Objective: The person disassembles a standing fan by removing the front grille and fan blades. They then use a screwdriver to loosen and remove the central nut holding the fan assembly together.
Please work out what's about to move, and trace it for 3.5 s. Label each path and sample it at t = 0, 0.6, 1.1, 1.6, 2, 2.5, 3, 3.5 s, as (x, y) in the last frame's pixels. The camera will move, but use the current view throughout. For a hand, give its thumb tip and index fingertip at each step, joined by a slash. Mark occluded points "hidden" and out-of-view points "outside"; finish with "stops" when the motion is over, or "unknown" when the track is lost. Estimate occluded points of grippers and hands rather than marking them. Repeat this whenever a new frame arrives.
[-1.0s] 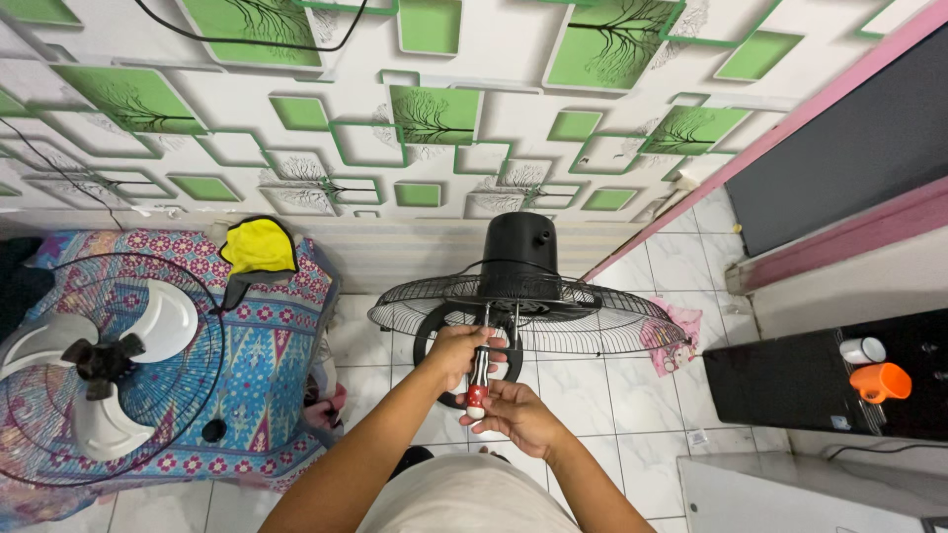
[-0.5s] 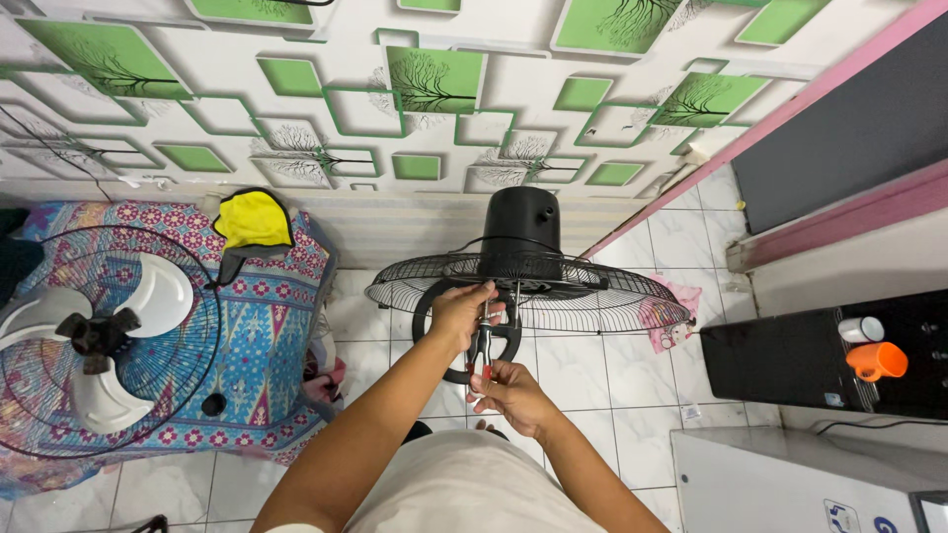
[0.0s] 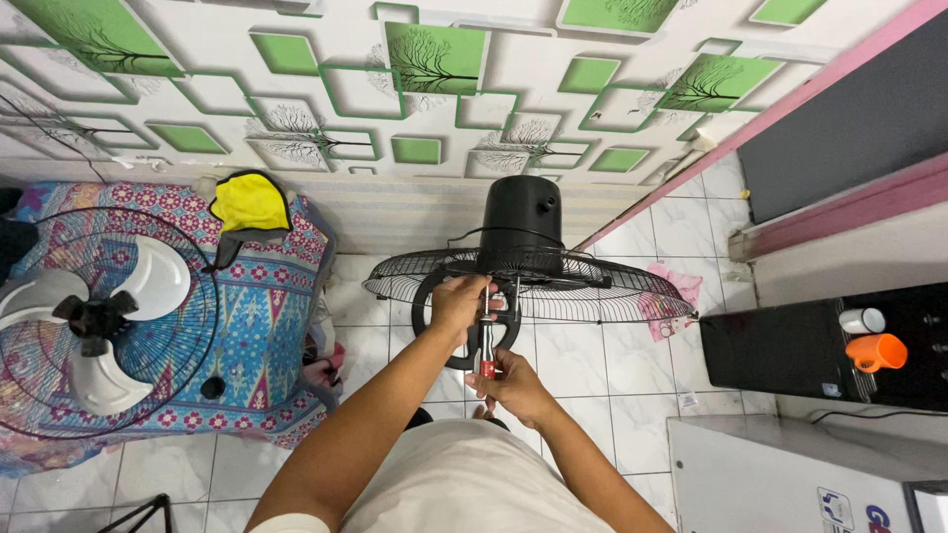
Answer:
red-handled screwdriver: (486, 342) (492, 354) (498, 393) (449, 414) (336, 422) (263, 374) (272, 356) (290, 351)
small metal screw: (487, 284) (482, 296) (473, 330) (401, 377) (301, 398) (216, 416) hidden hidden
left hand: (487, 278)/(490, 281) (479, 289)/(485, 290) (468, 326)/(473, 321) (395, 371)/(396, 361) (286, 395)/(287, 386) (218, 408)/(219, 408) (223, 396)/(222, 396) (224, 393)/(224, 392)
right hand: (466, 378)/(479, 376) (477, 397)/(492, 391) (491, 440)/(503, 431) (451, 466)/(455, 448) (342, 473)/(356, 455) (262, 419)/(283, 407) (260, 393)/(279, 384) (275, 388)/(294, 377)

